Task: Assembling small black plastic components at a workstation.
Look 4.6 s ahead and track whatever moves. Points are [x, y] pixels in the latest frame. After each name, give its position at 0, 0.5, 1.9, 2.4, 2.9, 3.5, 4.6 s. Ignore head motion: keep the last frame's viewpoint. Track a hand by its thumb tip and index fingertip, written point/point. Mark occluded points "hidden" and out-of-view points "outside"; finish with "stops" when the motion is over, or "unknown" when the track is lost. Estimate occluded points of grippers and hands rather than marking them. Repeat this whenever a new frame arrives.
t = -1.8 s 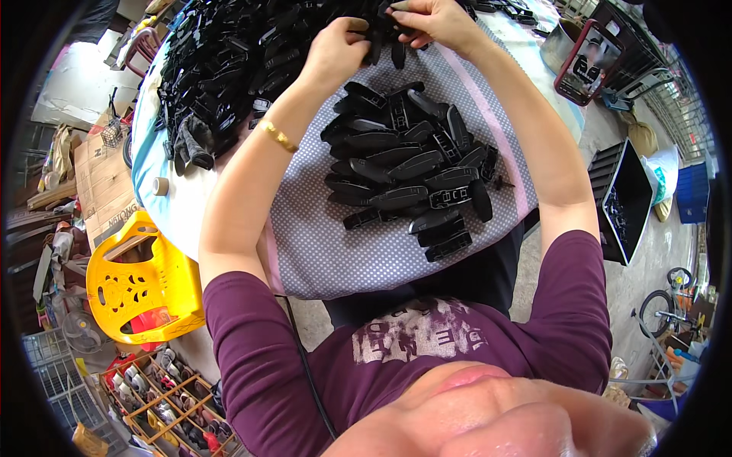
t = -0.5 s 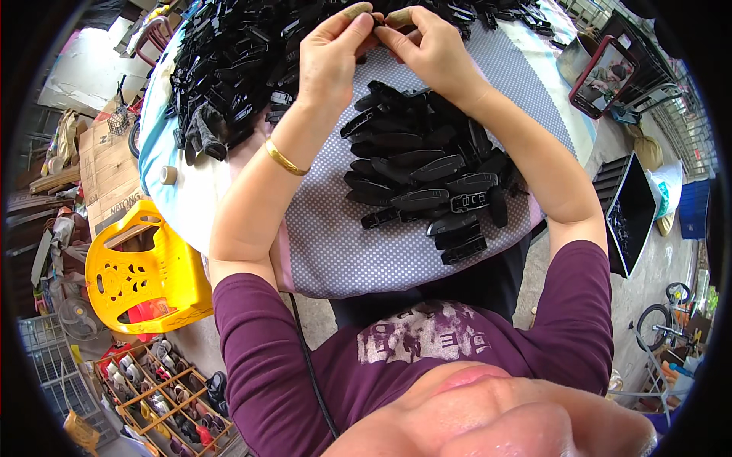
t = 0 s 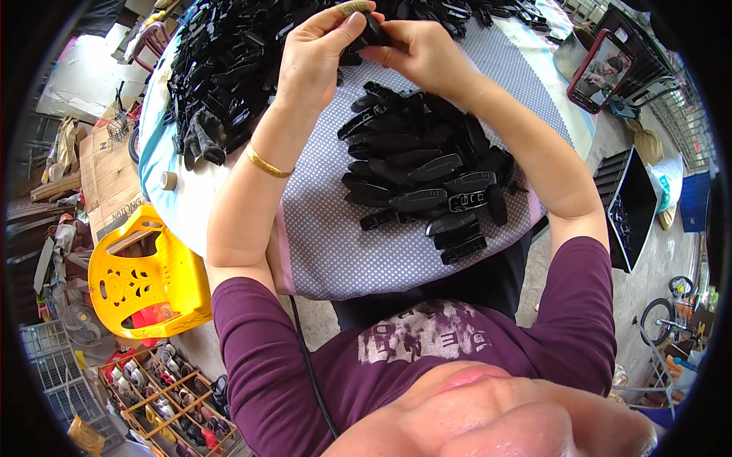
left hand: [346, 18]/[353, 8] [433, 49]/[407, 49] [339, 27]/[351, 11] [353, 14]/[363, 1] [365, 21]/[368, 5] [349, 13]/[361, 3] [342, 57]/[344, 36]
right hand: [368, 53]/[368, 38] [452, 15]/[447, 6] [381, 22]/[371, 27] [395, 12]/[379, 11] [393, 11]/[377, 9] [377, 28]/[377, 18] [450, 47]/[450, 34]

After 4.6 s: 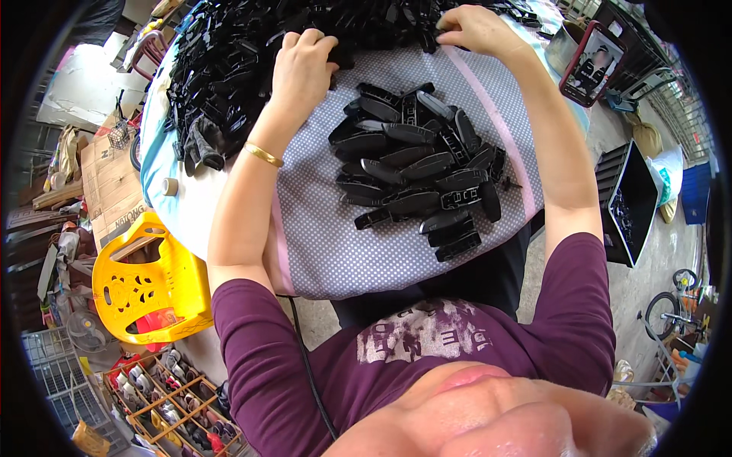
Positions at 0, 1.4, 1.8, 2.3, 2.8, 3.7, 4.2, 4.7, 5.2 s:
black plastic clip: hidden [355, 27] [358, 37] [396, 142] [383, 136] stops
black plastic clip: hidden hidden hidden hidden hidden [358, 26] [357, 27] [358, 36] [359, 47]
left hand: [336, 61]/[338, 40] [341, 33]/[342, 15] [328, 27]/[345, 14] [398, 114]/[413, 89] [342, 69]/[338, 54] [339, 36]/[341, 13] [343, 36]/[342, 11] [327, 27]/[345, 11] [368, 49]/[372, 20]
right hand: [443, 48]/[442, 34] [369, 31]/[365, 27] [352, 63]/[352, 53] [426, 5]/[433, 2] outside [370, 28]/[359, 34] [360, 37]/[357, 35] [348, 62]/[351, 50] [416, 5]/[412, 6]

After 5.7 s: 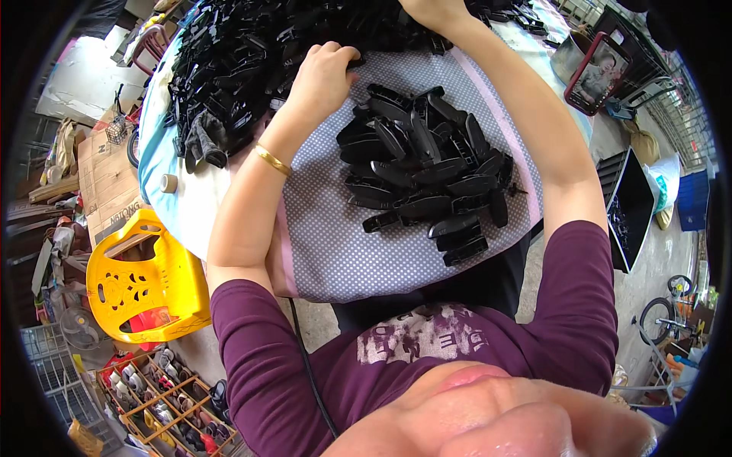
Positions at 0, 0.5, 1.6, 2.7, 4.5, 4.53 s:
black plastic clip: hidden hidden [364, 24] [361, 33] [419, 150] [419, 150]
left hand: [359, 73]/[357, 55] [359, 76]/[359, 57] [346, 33]/[350, 17] [336, 27]/[350, 16] [383, 46]/[388, 27] [383, 46]/[387, 28]
right hand: outside [400, 1]/outside [378, 19]/[374, 17] [362, 56]/[366, 45] [405, 32]/[391, 28] [407, 29]/[393, 25]

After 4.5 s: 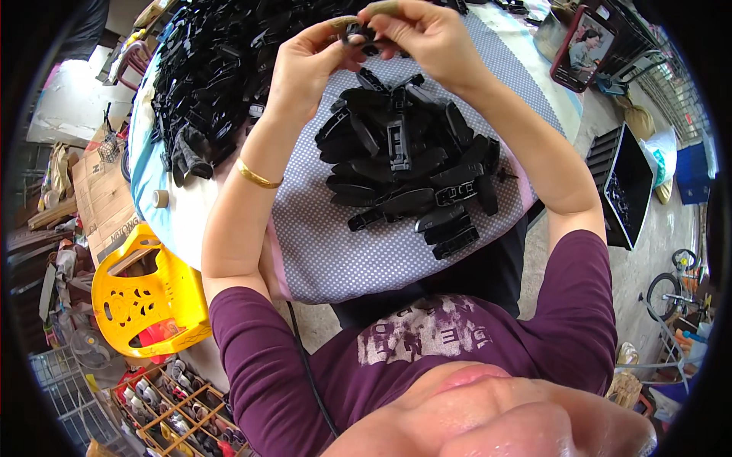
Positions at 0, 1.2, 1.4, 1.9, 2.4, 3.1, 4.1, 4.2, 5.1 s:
black plastic clip: [360, 37] [360, 53] [411, 136] [434, 146] stops
black plastic clip: hidden hidden hidden hidden [309, 34] [337, 15] [345, 33] [344, 33] [373, 238]
left hand: [351, 41]/[355, 22] [375, 66]/[392, 38] [422, 156]/[446, 121] [332, 57]/[341, 29] [326, 33]/[315, 29] [324, 26]/outside [333, 24]/[340, 8] [332, 24]/[339, 7] [362, 66]/[356, 48]
right hand: [374, 22]/[359, 19] outside outside [398, 1]/outside [362, 26]/[363, 8] [354, 24]/[350, 12] [341, 56]/[339, 40] [340, 57]/[340, 41] outside

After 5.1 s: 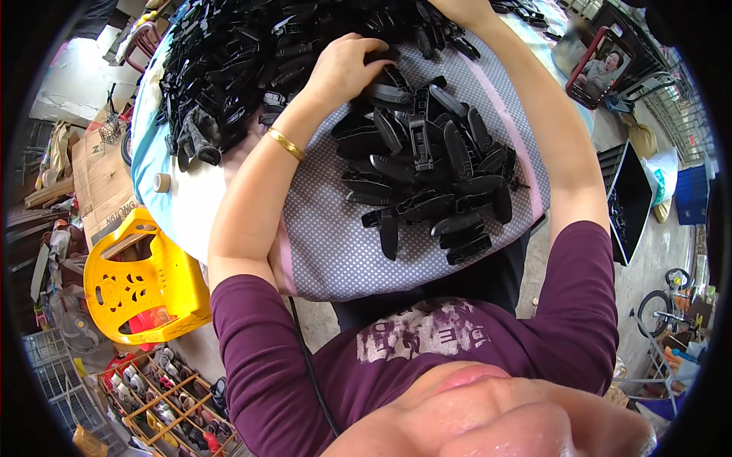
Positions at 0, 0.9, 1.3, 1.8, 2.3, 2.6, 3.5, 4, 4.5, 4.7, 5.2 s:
small pile of black plastic clips: [424, 165] [424, 165] [424, 165] [424, 165] [424, 165] [424, 165] [453, 202] [505, 261] hidden hidden hidden
black plastic clip: hidden [371, 11] [387, 23] [382, 18] [385, 18] [388, 23] hidden hidden hidden hidden hidden
left hand: [385, 62]/[379, 44] [370, 22]/[363, 12] [383, 46]/[381, 12] [370, 29]/[370, 13] [379, 26]/[380, 11] [358, 15]/[367, 1] [428, 153]/[413, 127] [507, 295]/[521, 237] [470, 230]/[475, 163] [482, 251]/[496, 188] [470, 247]/[516, 221]
right hand: outside [391, 11]/[389, 7] [388, 36]/[382, 3] [396, 29]/[389, 6] [390, 43]/[389, 11] [379, 48]/[388, 35] [447, 151]/[424, 118] [515, 285]/[504, 218] [505, 232]/[513, 165] [478, 244]/[490, 183] [537, 220]/[541, 204]

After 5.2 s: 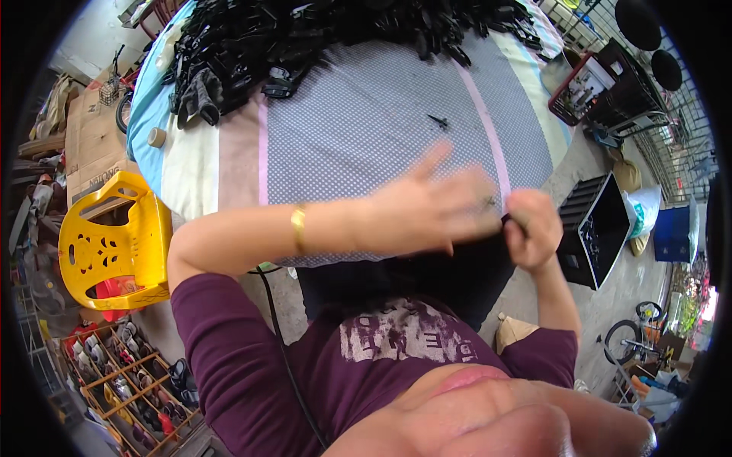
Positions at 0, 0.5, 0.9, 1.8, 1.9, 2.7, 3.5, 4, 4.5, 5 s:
large heap of black plastic parts: [309, 32] [324, 8] [342, 14] [342, 15] [339, 16] [352, 23] [352, 27] [325, 38] [346, 45] [325, 37]
left hand: [440, 234]/[486, 210] outside outside [462, 99]/[475, 74] [460, 93]/[473, 70] [411, 106]/[391, 101] [427, 114]/[446, 78] [385, 88]/[405, 65] [481, 155]/[498, 141] [422, 98]/[429, 82]
right hand: [507, 215]/[512, 199] outside outside outside outside outside [504, 16]/[512, 25] [445, 16]/[443, 23] [462, 14]/[466, 8] [484, 40]/[485, 36]

